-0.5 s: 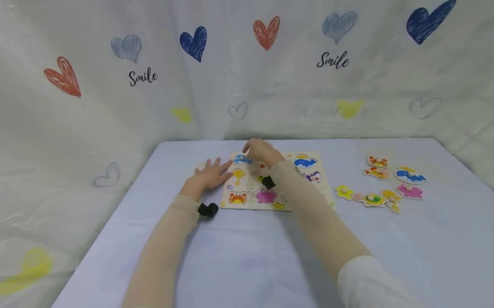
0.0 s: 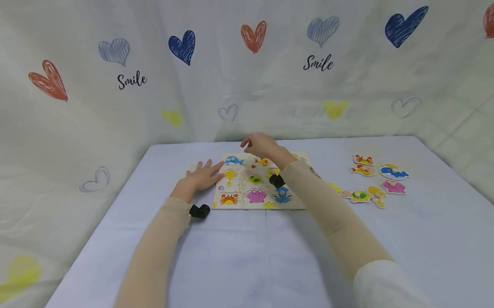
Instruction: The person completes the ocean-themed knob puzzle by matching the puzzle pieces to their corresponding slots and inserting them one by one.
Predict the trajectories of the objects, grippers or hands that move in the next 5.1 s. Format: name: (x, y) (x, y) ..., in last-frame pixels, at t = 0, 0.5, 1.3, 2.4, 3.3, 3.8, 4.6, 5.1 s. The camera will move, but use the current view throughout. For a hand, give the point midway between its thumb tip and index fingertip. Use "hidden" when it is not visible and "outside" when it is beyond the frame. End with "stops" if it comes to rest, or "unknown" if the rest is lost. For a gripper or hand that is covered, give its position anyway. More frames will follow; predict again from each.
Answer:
yellow starfish puzzle piece: (335, 188) (335, 188) (335, 188) (331, 189) (324, 183) (315, 187) (306, 195) (305, 195)
right hand: (249, 150) (267, 156) (315, 176) (339, 191) (333, 185) (324, 189) (315, 196) (313, 197)

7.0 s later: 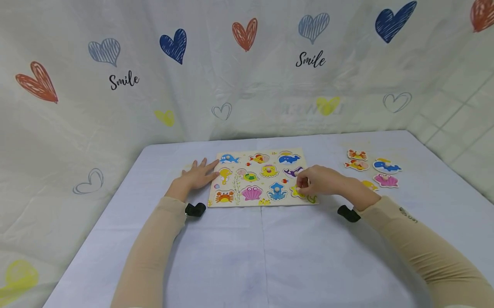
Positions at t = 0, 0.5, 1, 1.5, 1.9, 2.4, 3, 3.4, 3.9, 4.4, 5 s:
green turtle puzzle piece: (351, 191) (351, 191) (351, 191) (351, 191) (350, 190) (348, 190) (342, 185) (331, 181) (308, 173) (285, 169) (266, 172)
right hand: (306, 193) (306, 193) (318, 183) (342, 185) (354, 188) (356, 190) (349, 186) (337, 182) (315, 175) (291, 169) (271, 173)

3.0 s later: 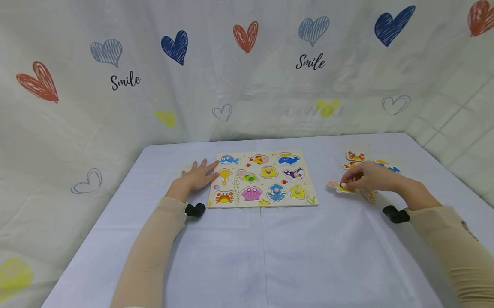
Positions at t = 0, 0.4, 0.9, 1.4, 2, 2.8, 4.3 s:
green turtle puzzle piece: (342, 187) (331, 183) (308, 174) (285, 170) (266, 173) (250, 176) (248, 176)
right hand: (349, 187) (337, 183) (315, 176) (291, 170) (271, 174) (257, 176) (252, 177)

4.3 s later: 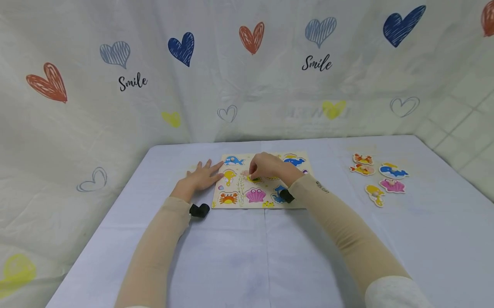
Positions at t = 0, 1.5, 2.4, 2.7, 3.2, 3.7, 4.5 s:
orange fish puzzle piece: (362, 169) (362, 169) (362, 169) (362, 169) (362, 169) (361, 169) (351, 158)
right hand: (256, 179) (295, 165) (354, 156) (362, 158) (373, 170) (373, 170) (358, 156)

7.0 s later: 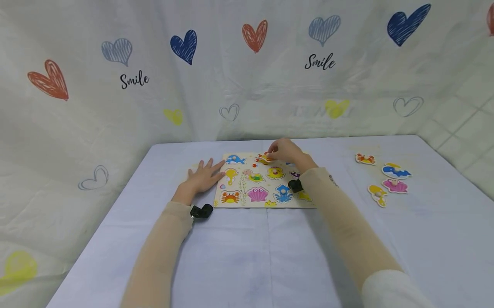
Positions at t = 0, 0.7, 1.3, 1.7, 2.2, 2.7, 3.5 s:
right hand: (274, 156) (272, 159) (272, 160) (273, 157) (293, 148) (321, 141) (369, 147)

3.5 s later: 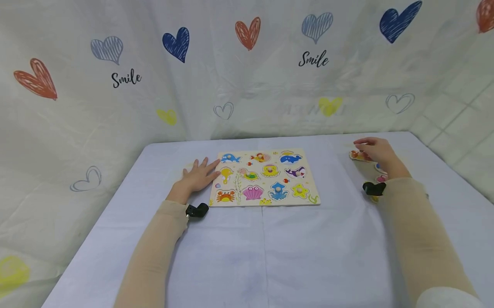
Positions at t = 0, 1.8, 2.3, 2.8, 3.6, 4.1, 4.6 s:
red crab puzzle piece: (358, 155) (354, 157) (353, 153) (353, 148) (322, 149) (294, 160) (267, 171)
right hand: (363, 145) (365, 157) unknown

